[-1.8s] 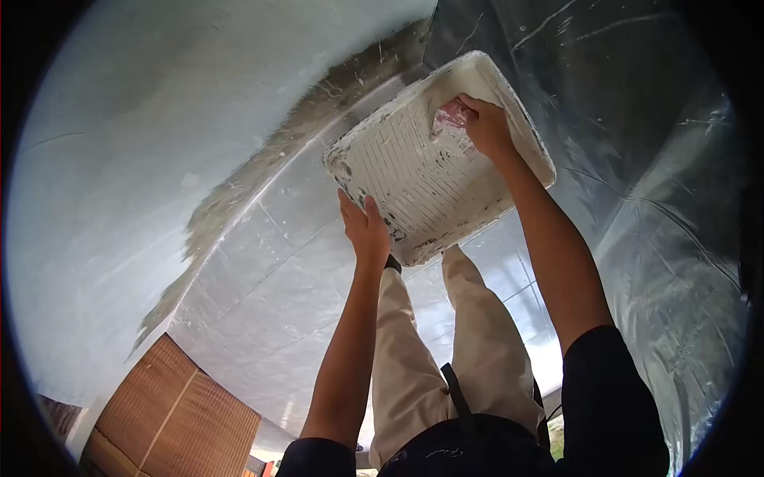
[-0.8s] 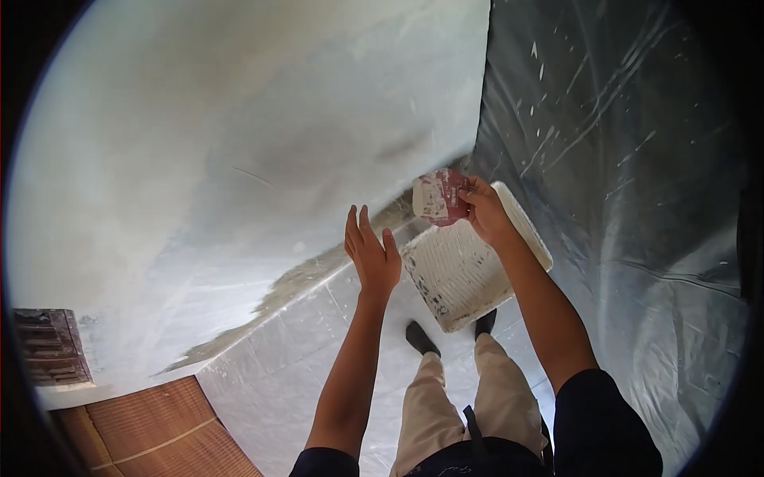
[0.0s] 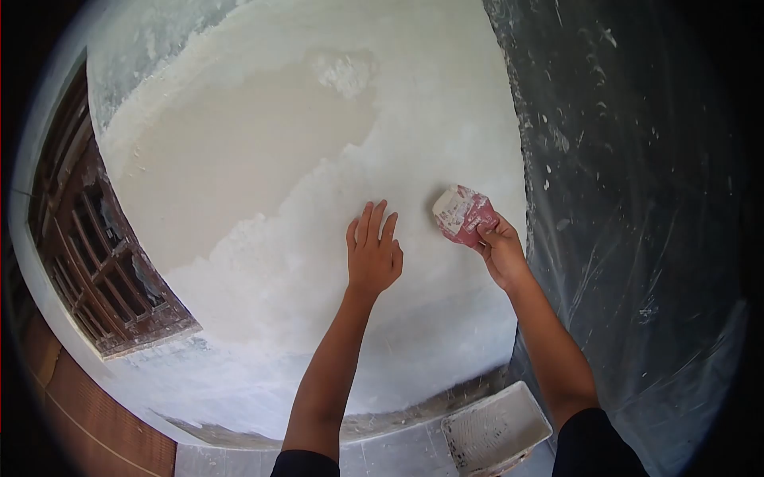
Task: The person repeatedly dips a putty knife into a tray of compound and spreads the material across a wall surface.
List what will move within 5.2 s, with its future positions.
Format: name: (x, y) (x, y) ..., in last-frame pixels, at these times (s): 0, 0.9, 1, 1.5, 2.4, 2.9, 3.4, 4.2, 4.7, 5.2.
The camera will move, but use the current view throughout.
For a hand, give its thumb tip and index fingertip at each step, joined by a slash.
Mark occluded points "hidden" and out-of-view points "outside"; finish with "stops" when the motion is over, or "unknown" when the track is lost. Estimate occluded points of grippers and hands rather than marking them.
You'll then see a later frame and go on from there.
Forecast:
red plastic putty knife: (464, 215) (404, 103) (403, 104) (430, 105) (394, 63) (408, 55) (421, 47) (429, 81) (430, 83) (408, 87)
left hand: (393, 242)/(393, 214) (410, 194)/(407, 173) stops
right hand: (479, 225)/(471, 210) (421, 130)/(405, 105) (417, 133)/(403, 108) (457, 115)/(444, 95) (417, 53)/(398, 26) (427, 52)/(421, 22) (432, 49)/(427, 20) (438, 83)/(444, 54) (440, 86)/(448, 57) (431, 87)/(438, 59)

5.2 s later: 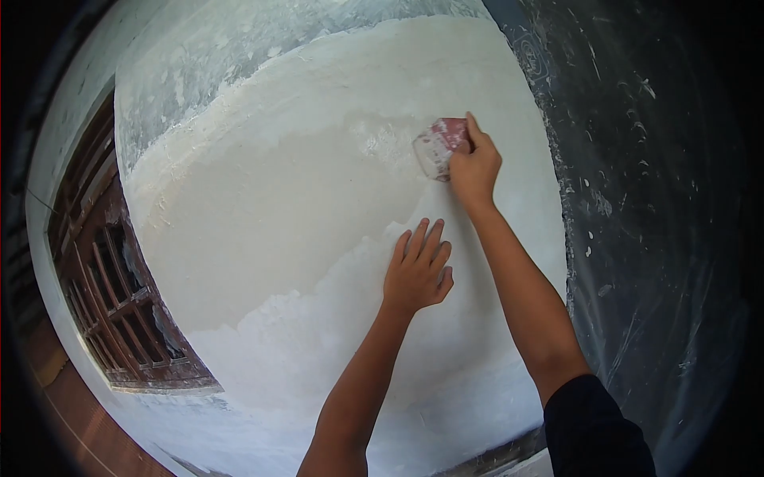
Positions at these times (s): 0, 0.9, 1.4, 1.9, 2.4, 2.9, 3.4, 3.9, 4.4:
red plastic putty knife: (442, 148) (391, 145) (471, 128) (434, 152) (427, 140) (471, 141) (447, 149) (436, 130) (465, 121)
right hand: (466, 146)/(471, 114) (425, 132)/(417, 97) (475, 129)/(479, 97) (467, 142)/(465, 110) (456, 139)/(452, 106) (481, 144)/(488, 112) (476, 146)/(481, 114) (462, 131)/(457, 94) (475, 122)/(478, 91)

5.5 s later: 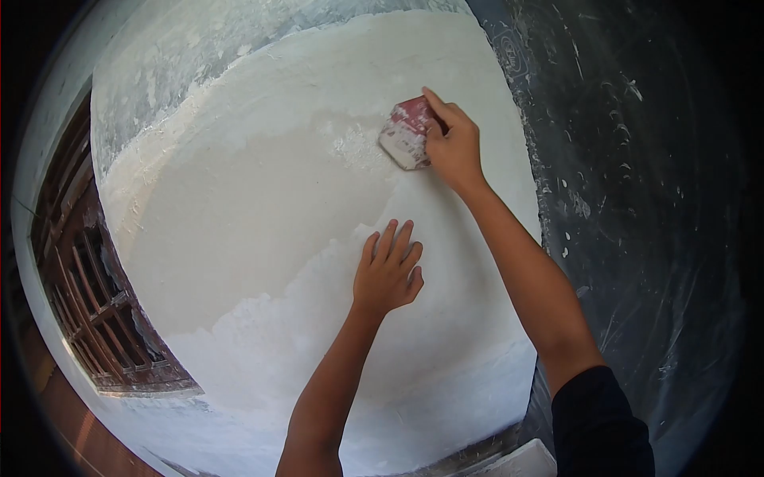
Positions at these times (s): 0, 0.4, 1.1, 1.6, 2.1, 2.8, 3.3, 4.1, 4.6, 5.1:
red plastic putty knife: (407, 132) (428, 131) (480, 260) (492, 373) (509, 438) (524, 458) (520, 457) (519, 461) (513, 467) (505, 460)
left hand: (415, 267)/(414, 248) (416, 267)/(415, 248) (426, 295)/(424, 267) (456, 400)/(456, 381) (468, 464)/(465, 451) outside outside outside outside outside/(450, 473)
right hand: (442, 122)/(436, 91) (458, 128)/(461, 96) (500, 252)/(497, 232) (506, 364)/(502, 353) (520, 433)/(519, 427) (531, 456)/(529, 448) (527, 452)/(527, 446) (528, 456)/(528, 450) (520, 461)/(519, 456) (515, 457)/(512, 455)

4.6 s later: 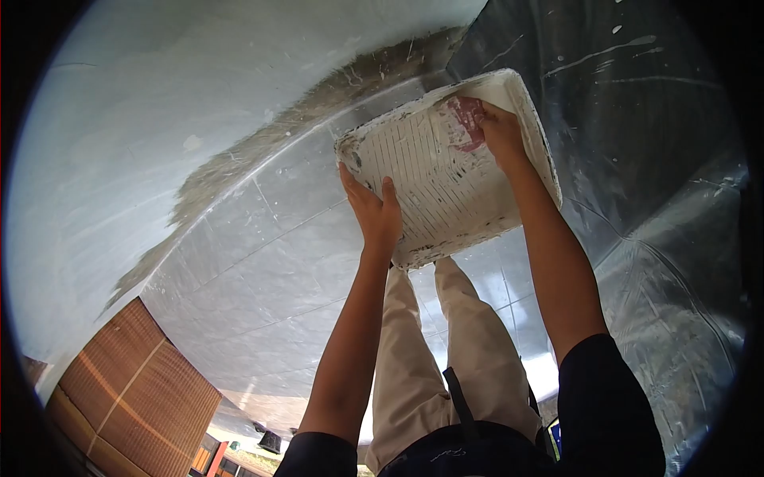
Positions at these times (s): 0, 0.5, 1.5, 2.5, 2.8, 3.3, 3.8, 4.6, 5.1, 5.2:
left hand: (386, 180)/(340, 164) (366, 163)/(319, 139) unknown

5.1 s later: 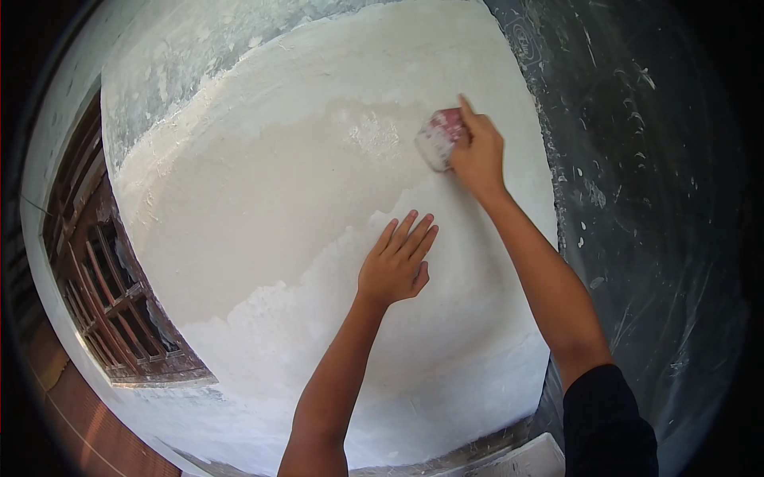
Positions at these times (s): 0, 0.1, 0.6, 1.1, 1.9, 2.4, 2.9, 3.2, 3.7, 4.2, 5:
red plastic putty knife: (441, 138) (460, 131) (443, 132) (428, 147) (413, 148) (468, 109) (404, 149) (432, 144) (436, 156) (465, 125) (482, 133)
right hand: (467, 137)/(463, 96) (475, 136)/(475, 93) (470, 129)/(467, 94) (459, 143)/(445, 104) (442, 130)/(424, 97) (483, 110)/(478, 75) (435, 133)/(419, 99) (465, 133)/(456, 97) (465, 153)/(455, 115) (488, 124)/(485, 90) (509, 132)/(511, 97)

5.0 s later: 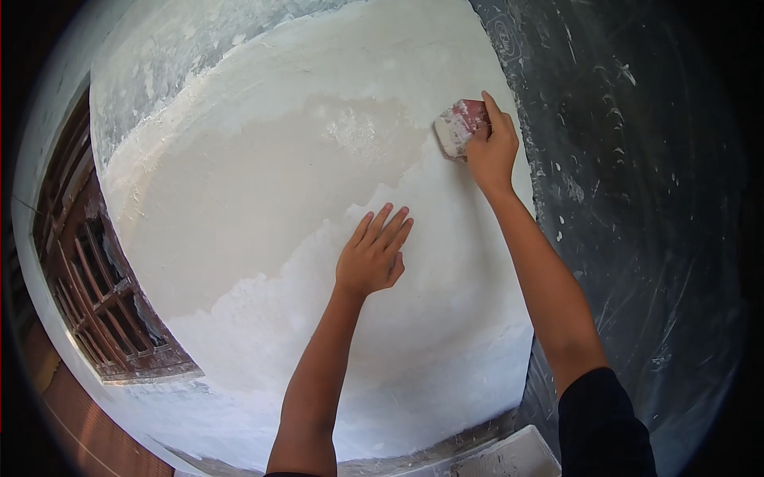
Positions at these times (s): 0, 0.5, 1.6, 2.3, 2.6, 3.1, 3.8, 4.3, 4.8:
red plastic putty knife: (461, 129) (482, 242) (511, 430) (521, 445) (519, 445) (520, 445) (513, 455) (517, 441) (518, 444)
left hand: (395, 253)/(411, 221) (428, 298)/(433, 268) (467, 454)/(459, 456) (469, 474)/(462, 460) (464, 476)/(443, 471) stops
right hand: (488, 127)/(490, 93) (501, 234)/(495, 204) (519, 424)/(519, 414) (528, 442)/(528, 434) (525, 441)/(526, 433) (525, 442)/(526, 433) (521, 451)/(523, 443) (524, 438)/(525, 433) (524, 441)/(525, 435)

